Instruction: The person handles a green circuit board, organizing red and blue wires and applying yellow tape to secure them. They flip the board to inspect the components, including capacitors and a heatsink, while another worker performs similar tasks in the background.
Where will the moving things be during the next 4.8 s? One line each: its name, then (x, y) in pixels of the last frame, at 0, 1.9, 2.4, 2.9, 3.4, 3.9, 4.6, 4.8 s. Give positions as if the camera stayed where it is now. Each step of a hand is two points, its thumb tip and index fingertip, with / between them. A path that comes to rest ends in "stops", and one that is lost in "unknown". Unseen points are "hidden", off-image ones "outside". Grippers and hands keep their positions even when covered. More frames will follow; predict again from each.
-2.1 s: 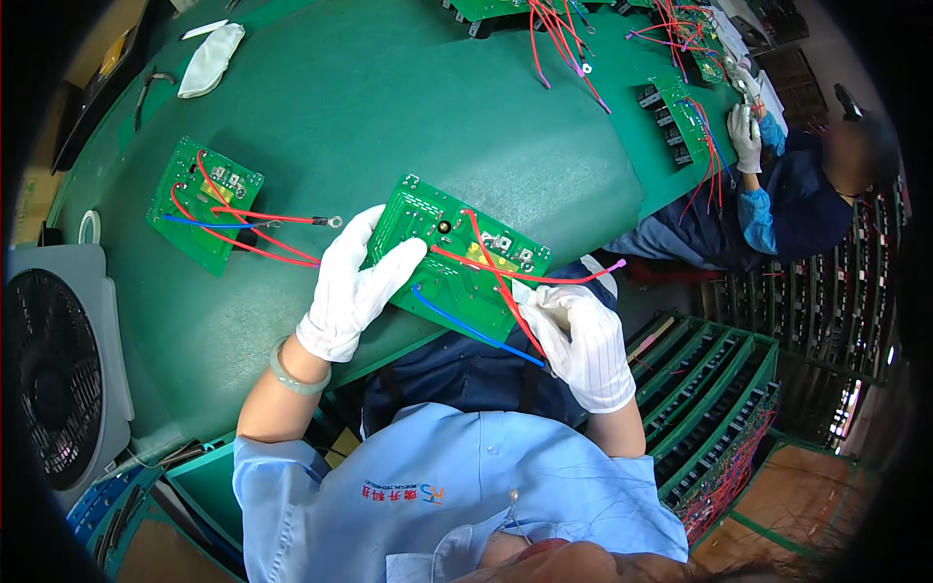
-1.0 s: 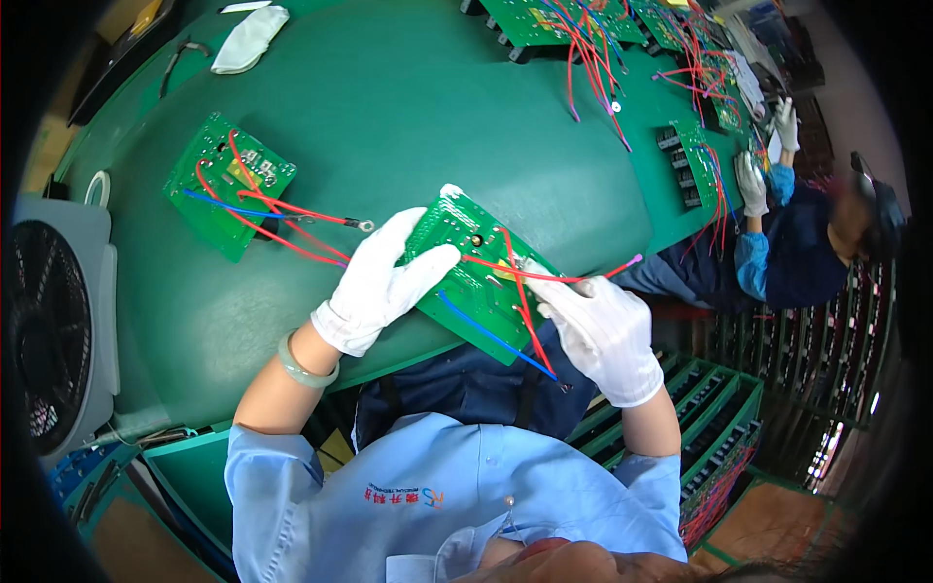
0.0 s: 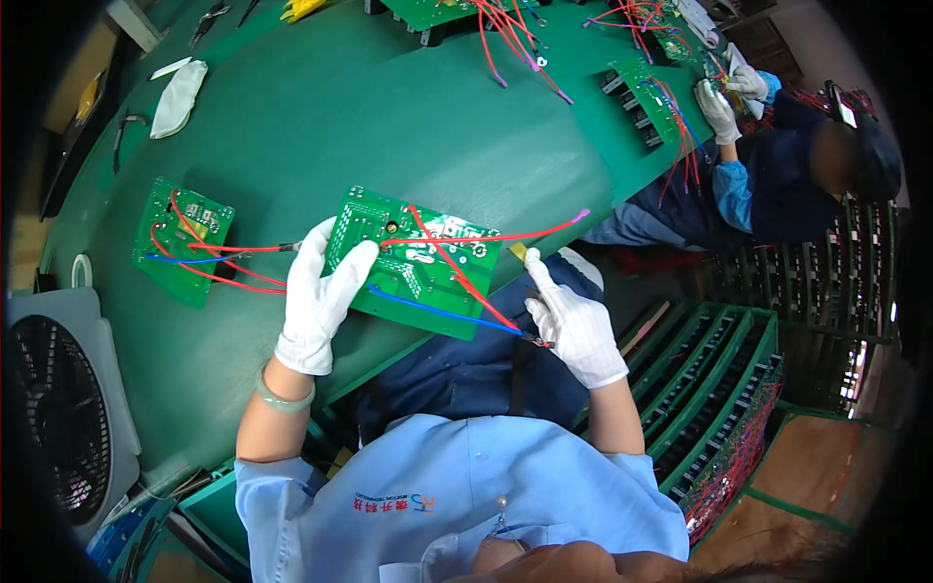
green circuit board with capacitors and wires: (414, 264) (414, 285) (416, 287) (426, 276) (428, 274) (430, 267) (420, 269) (422, 269)
left hand: (371, 247)/(358, 221) (336, 265)/(339, 234) (338, 265)/(344, 236) (352, 262)/(364, 235) (358, 265)/(368, 236) (330, 248)/(366, 224) (342, 254)/(351, 228) (346, 259)/(356, 245)
right hand: (537, 306)/(538, 255) (489, 337)/(491, 321) (491, 336)/(492, 319) (499, 336)/(508, 302) (499, 359)/(505, 304) (500, 310)/(501, 284) (495, 305)/(495, 283) (492, 308)/(491, 286)

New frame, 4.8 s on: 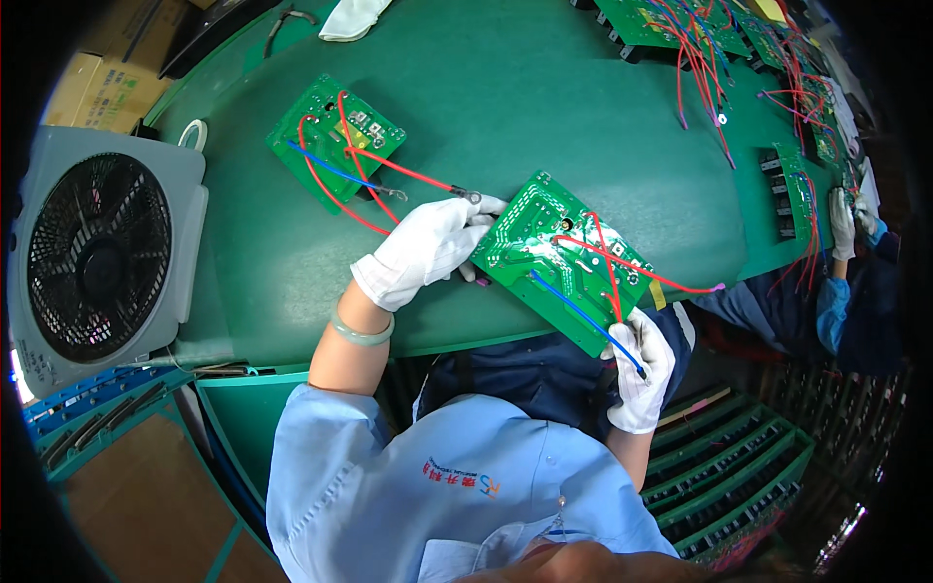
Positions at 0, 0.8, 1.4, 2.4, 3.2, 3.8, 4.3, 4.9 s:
green circuit board with capacitors and wires: (563, 264) (599, 239) (571, 228) (577, 241) stops
small white-handled blade knife: hidden (746, 329) (566, 318) (569, 311) (561, 315) (560, 314) (559, 314) (559, 327)
left hand: (497, 226)/(506, 216) (563, 230)/(559, 195) (532, 229)/(526, 181) (534, 246)/(534, 192) stops
right hand: (611, 326)/(615, 305) (812, 330)/(820, 305) (562, 334)/(571, 313) (565, 323)/(572, 306) (561, 328)/(566, 309) (562, 326)/(566, 310) (559, 329)/(564, 310) (561, 336)/(571, 312)

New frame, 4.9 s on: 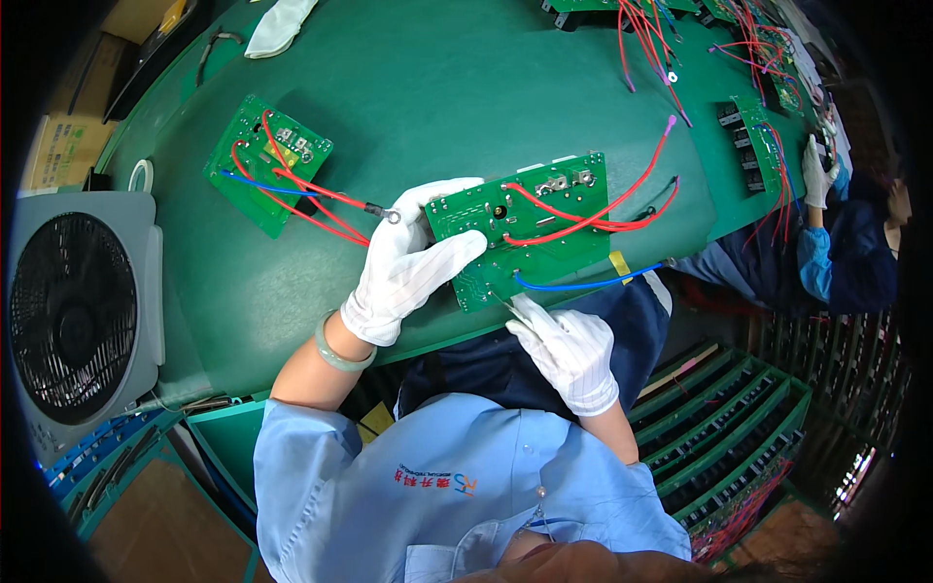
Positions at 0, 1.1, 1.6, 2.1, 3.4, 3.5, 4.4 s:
green circuit board with capacitors and wires: (522, 230) (522, 230) (521, 231) (517, 224) (518, 276) (519, 278) (516, 267)
small white-handled blade knife: (520, 316) (536, 317) (582, 313) (579, 315) (689, 338) (697, 331) (647, 317)
left hand: (475, 245)/(468, 186) (405, 204)/(463, 187) (423, 209)/(466, 185) (469, 233)/(457, 179) (483, 238)/(487, 208) (489, 240)/(490, 209) (490, 226)/(489, 197)
right hand: (524, 326)/(530, 300) (533, 335)/(537, 311) (573, 323)/(582, 311) (568, 320)/(578, 309) (670, 310)/(673, 279) (678, 294)/(674, 270) (636, 314)/(618, 305)

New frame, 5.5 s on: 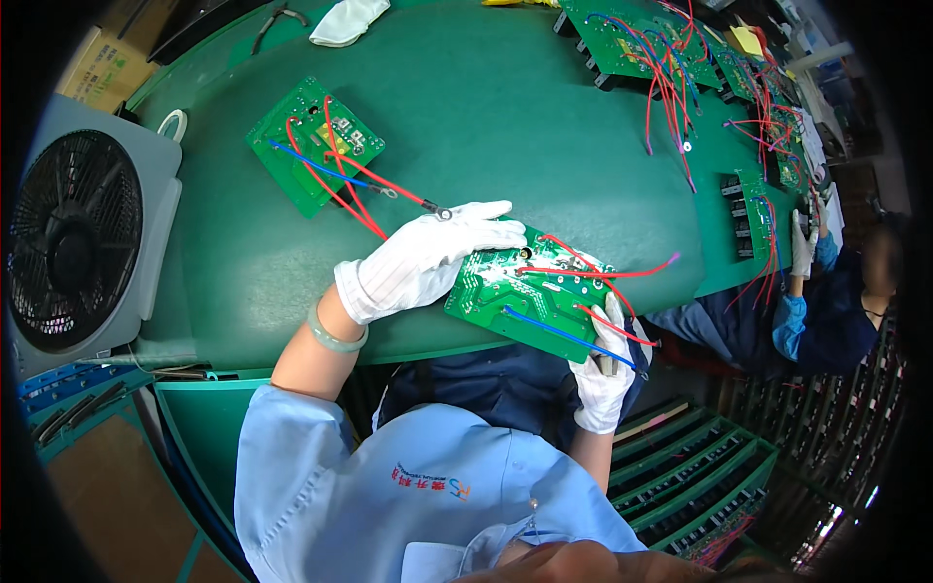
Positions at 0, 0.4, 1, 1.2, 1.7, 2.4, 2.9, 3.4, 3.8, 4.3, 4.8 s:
green circuit board with capacitors and wires: (531, 290) (549, 285) (542, 257) (544, 257) (545, 258) (539, 261) (549, 262) (550, 263) (550, 261) (539, 261) (533, 264)
small white-handled blade knife: (605, 360) (621, 328) (641, 280) (640, 279) (641, 280) (642, 304) (635, 276) (625, 243) (615, 212) (678, 266) (624, 348)
left hand: (475, 263)/(516, 246) (485, 245)/(500, 236) (477, 245)/(490, 222) (476, 249)/(488, 219) (477, 251)/(485, 218) (483, 259)/(495, 191) (516, 261)/(508, 187) (519, 256)/(518, 188) (522, 255)/(520, 189) (510, 248)/(503, 190) (493, 256)/(487, 191)
right hand: (570, 346)/(592, 316) (641, 290)/(626, 264) (634, 273)/(604, 259) (632, 271)/(606, 279) (636, 272)/(608, 263) (619, 291)/(609, 265) (634, 264)/(636, 214) (591, 237)/(554, 201) (633, 236)/(630, 193) (655, 273)/(659, 254) (613, 348)/(623, 325)

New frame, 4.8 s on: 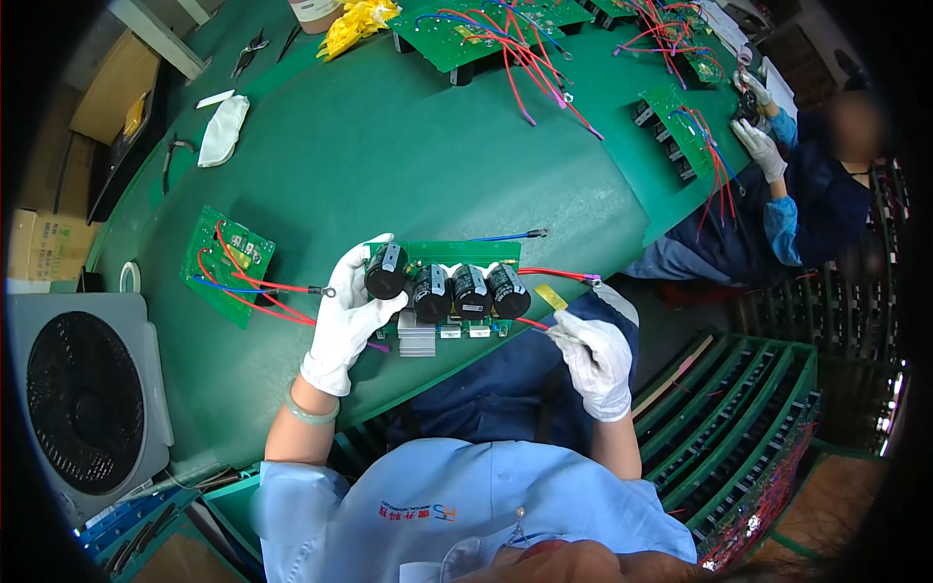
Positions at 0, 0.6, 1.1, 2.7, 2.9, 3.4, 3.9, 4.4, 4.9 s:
small white-handled blade knife: (574, 335) (462, 381) (481, 325) (534, 307) (523, 308) (521, 309) (528, 313) (559, 351) (513, 369)
left hand: (405, 301)/(380, 243) (399, 286)/(383, 238) (394, 287)/(380, 241) (400, 289)/(381, 237) (397, 282)/(378, 237) (396, 283)/(375, 236) (393, 284)/(377, 235) (399, 283)/(383, 239) (401, 275)/(387, 235)
right hand: (565, 340)/(563, 314) (488, 388)/(475, 364) (526, 345)/(513, 315) (571, 327)/(560, 305) (557, 331)/(549, 309) (551, 331)/(546, 313) (568, 333)/(555, 311) (560, 366)/(576, 360) (517, 395)/(517, 369)

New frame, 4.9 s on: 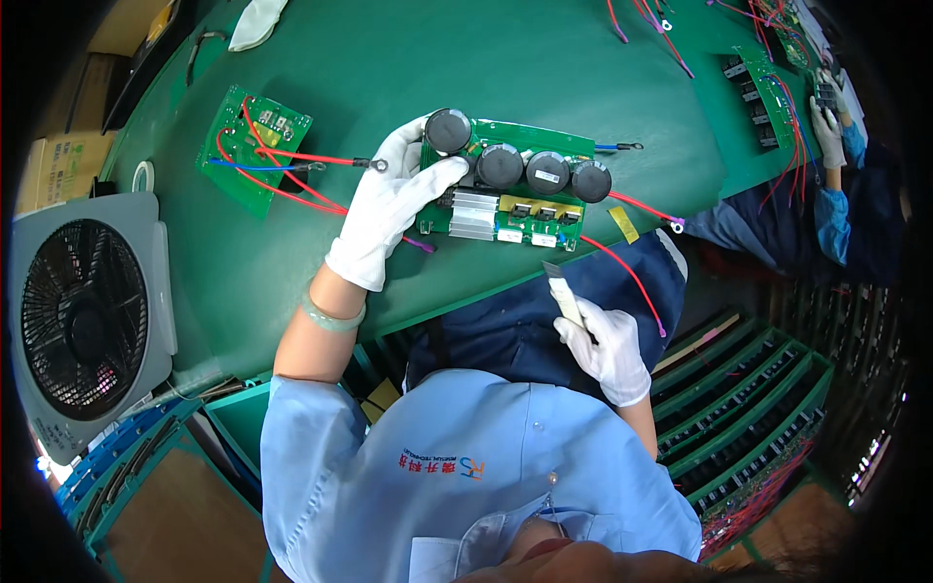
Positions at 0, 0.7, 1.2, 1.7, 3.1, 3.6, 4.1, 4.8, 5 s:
small white-handled blade knife: (563, 296) (548, 269) (511, 269) (578, 248) (586, 245) stops
left hand: (461, 165)/(445, 122) (463, 161)/(448, 123) (469, 165)/(455, 124) (464, 167)/(445, 123) (463, 182)/(440, 125) (466, 183)/(438, 120) stops
right hand: (561, 326)/(566, 297) (560, 287)/(556, 252) (541, 284)/(524, 250) (610, 269)/(596, 231) (619, 272)/(605, 229) (620, 276)/(606, 232) (623, 275)/(610, 232) stops

